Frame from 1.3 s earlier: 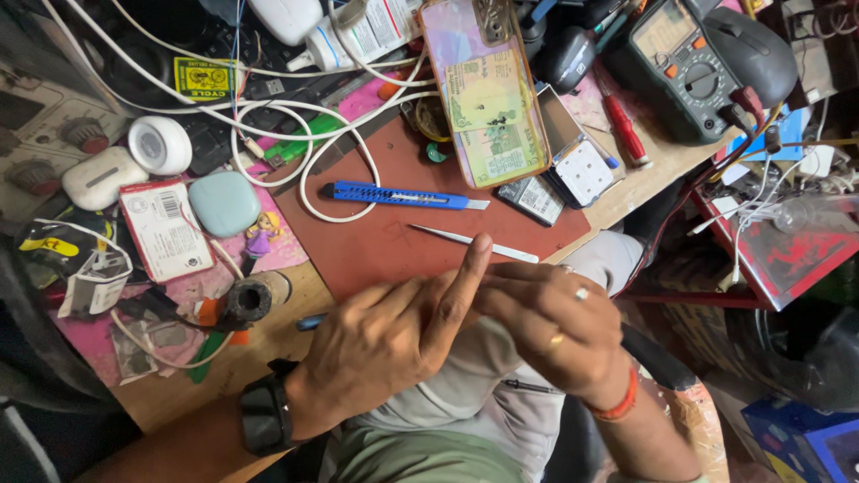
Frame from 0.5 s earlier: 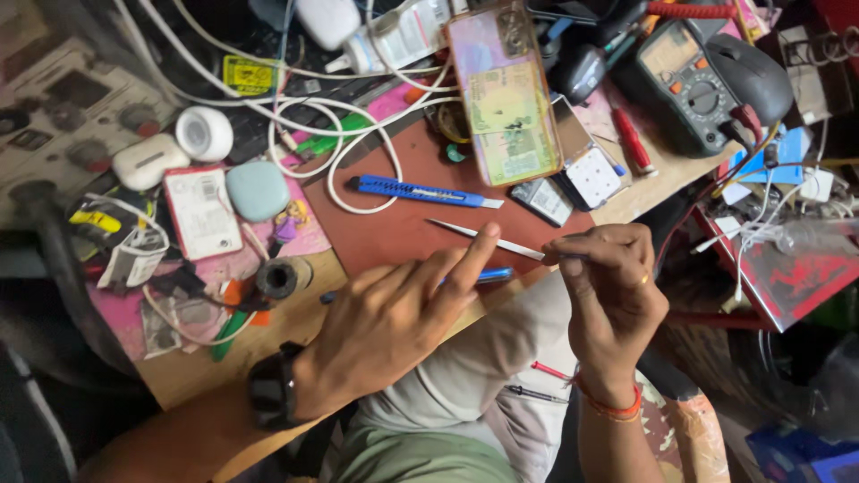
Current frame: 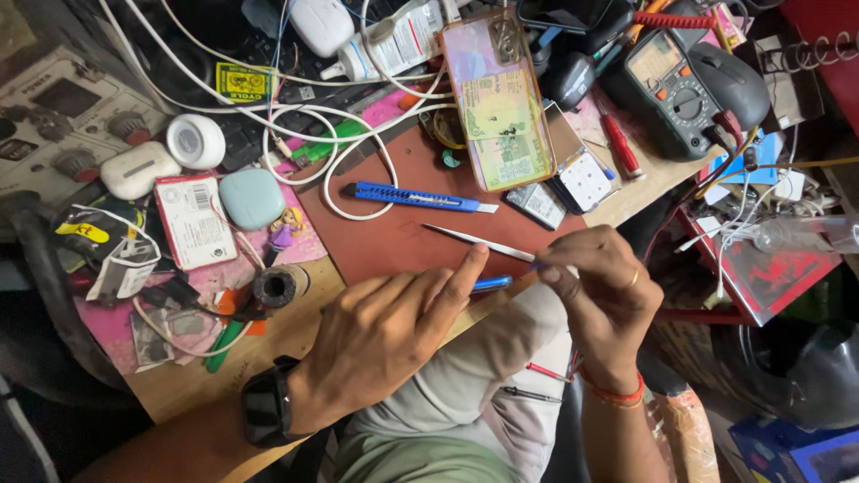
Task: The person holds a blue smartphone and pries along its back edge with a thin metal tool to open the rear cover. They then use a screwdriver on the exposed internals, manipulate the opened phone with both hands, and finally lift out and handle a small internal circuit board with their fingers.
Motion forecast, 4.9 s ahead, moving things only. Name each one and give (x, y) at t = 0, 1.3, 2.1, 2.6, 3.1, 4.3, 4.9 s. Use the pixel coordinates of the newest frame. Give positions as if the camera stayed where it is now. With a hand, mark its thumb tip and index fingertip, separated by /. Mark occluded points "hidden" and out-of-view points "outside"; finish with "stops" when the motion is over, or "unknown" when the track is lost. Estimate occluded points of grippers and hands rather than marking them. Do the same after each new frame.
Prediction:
blue smartphone: (423, 294) (437, 284) (444, 287) (445, 288) (439, 277) (455, 284) (457, 293)
blue triangular pry pick: (541, 266) hidden hidden hidden hidden (523, 280) (519, 294)
left hand: (451, 303)/(476, 243) (471, 297)/(482, 263) (476, 298)/(491, 263) (489, 291)/(489, 263) (463, 301)/(488, 248) (503, 311)/(490, 210) (502, 317)/(486, 212)
right hand: (535, 266)/(547, 258) outside outside unknown

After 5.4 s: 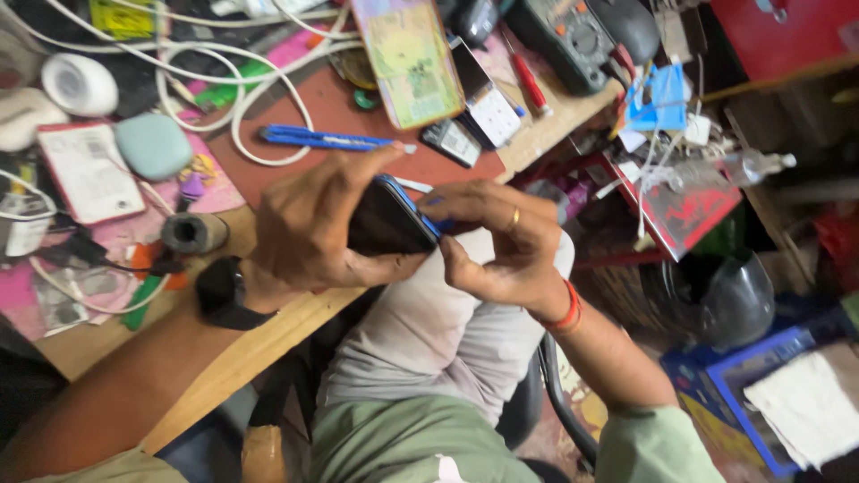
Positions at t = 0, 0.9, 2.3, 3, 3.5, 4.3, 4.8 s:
blue smartphone: (380, 219) (377, 228) (369, 236) (325, 232) (318, 226) (320, 220) (306, 214)
blue triangular pry pick: (432, 215) (427, 207) (410, 202) (392, 188) hidden hidden (355, 176)
left hand: (431, 244)/(392, 147) (420, 265)/(406, 138) (410, 272)/(378, 198) (292, 245)/(361, 170) (271, 246)/(351, 169) (284, 273)/(343, 168) (237, 212)/(329, 156)
right hand: (442, 237)/(433, 205) (441, 227)/(424, 195) (422, 219)/(408, 200) (381, 191)/(373, 177) (411, 181)/(398, 160) (357, 213)/(374, 177) (361, 231)/(390, 208)

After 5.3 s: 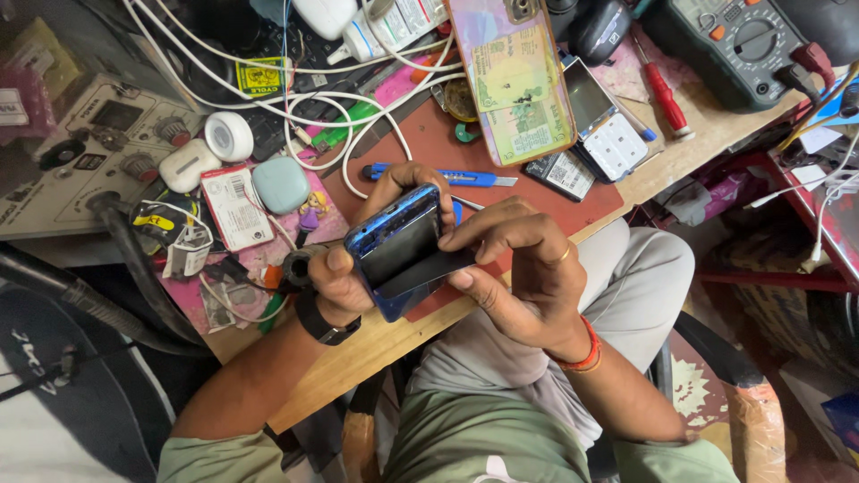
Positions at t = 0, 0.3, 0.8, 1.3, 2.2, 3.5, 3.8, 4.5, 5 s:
blue smartphone: (404, 251) (405, 251) (420, 270) (454, 298) (462, 299) (456, 286) (450, 308) (392, 253) (399, 258)
left hand: (338, 255)/(427, 183) (341, 261)/(431, 185) (419, 347)/(426, 201) (484, 344)/(450, 244) (494, 325)/(466, 252) (506, 314)/(484, 268) (472, 352)/(420, 262) (344, 289)/(408, 180) (339, 286)/(417, 187)
right hand: (454, 273)/(488, 254) (455, 271)/(489, 252) (472, 305)/(480, 225) (496, 331)/(487, 251) (520, 316)/(503, 257) (515, 281)/(506, 249) (510, 306)/(504, 253) (455, 263)/(479, 240) (469, 266)/(483, 256)

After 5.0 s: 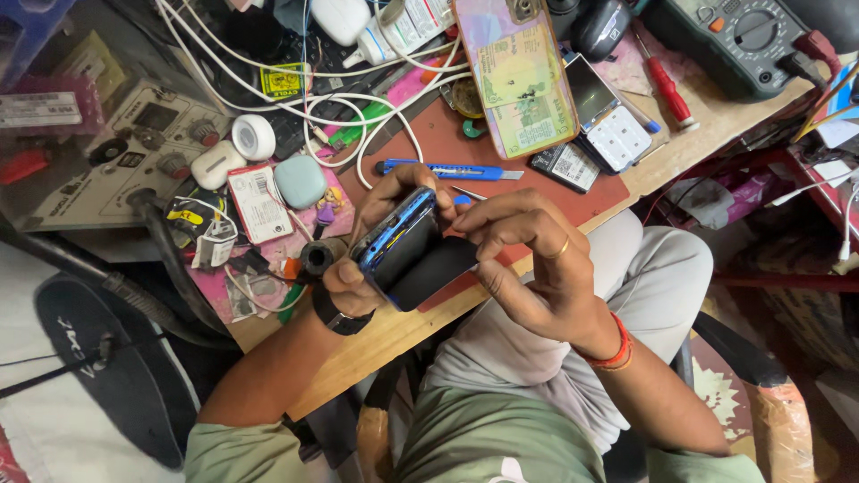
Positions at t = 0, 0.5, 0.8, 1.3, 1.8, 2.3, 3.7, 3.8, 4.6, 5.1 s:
blue smartphone: (409, 248) (415, 258) (423, 261) (443, 275) (457, 284) (457, 281) (459, 284) (461, 287) (461, 292) (469, 298)
left hand: (352, 272)/(428, 183) (366, 289)/(436, 192) (376, 295)/(449, 194) (399, 310)/(464, 200) (417, 326)/(480, 219) (422, 325)/(484, 223) (423, 328)/(489, 217) (424, 333)/(490, 227) (419, 334)/(485, 230) (480, 345)/(473, 242)
right hand: (477, 256)/(490, 246) (467, 279)/(494, 254) (477, 281)/(500, 272) (483, 282)/(472, 267) (492, 280)/(476, 279) (486, 270)/(483, 264) (503, 258)/(495, 253) (493, 262)/(490, 258) (503, 283)/(526, 286) (532, 256)/(550, 212)

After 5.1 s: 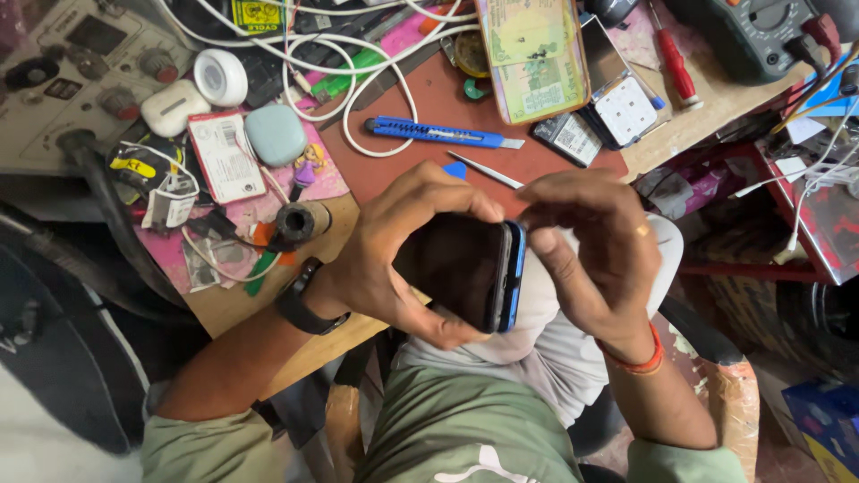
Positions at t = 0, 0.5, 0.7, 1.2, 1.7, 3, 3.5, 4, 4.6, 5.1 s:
blue smartphone: (463, 272) (431, 238) (422, 255) (467, 223) (446, 232) (418, 242) (417, 246) (418, 249) (426, 260) (427, 263)
metal tweezers: (497, 176) (497, 176) (497, 176) (497, 176) (497, 176) (497, 176) (544, 158) (558, 169) (662, 164) (610, 203)
small black phone circuit module: hidden hidden hidden hidden hidden hidden (468, 242) (466, 248) (467, 255) (472, 261)
left hand: (469, 322)/(472, 211) (435, 158)/(501, 192) (450, 175)/(497, 219) (334, 231)/(335, 203) (422, 299)/(411, 207) (471, 280)/(488, 205) (455, 287)/(473, 218) (452, 286)/(470, 225) (451, 285)/(457, 216) (456, 290)/(462, 222)
right hand: (533, 229)/(554, 183) (487, 215)/(479, 157) (499, 219)/(497, 215) (540, 210)/(529, 198) (508, 245)/(517, 194) (488, 272)/(525, 215) (538, 235)/(560, 225) (553, 256)/(554, 229) (543, 227)/(559, 212) (529, 271)/(536, 252)

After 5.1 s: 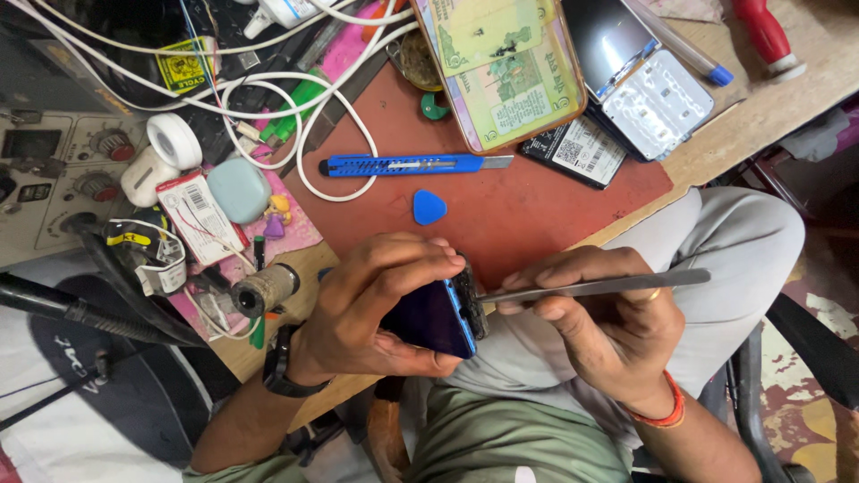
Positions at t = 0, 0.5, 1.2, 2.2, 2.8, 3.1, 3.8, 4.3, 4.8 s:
metal tweezers: (595, 286) (577, 348) (596, 292) (574, 291) (546, 288) (551, 267) (633, 206) (736, 130) (573, 305)
left hand: (459, 331)/(450, 260) (457, 327)/(451, 258) (455, 339)/(452, 273) (461, 344)/(449, 276) (466, 356)/(455, 278) (465, 336)/(454, 263) (466, 322)/(454, 246) (463, 337)/(448, 266) (452, 345)/(444, 276)
right hand: (550, 304)/(560, 277) (513, 323)/(548, 299) (542, 305)/(556, 284) (548, 308)/(542, 284) (513, 308)/(505, 282) (501, 287)/(504, 270) unknown

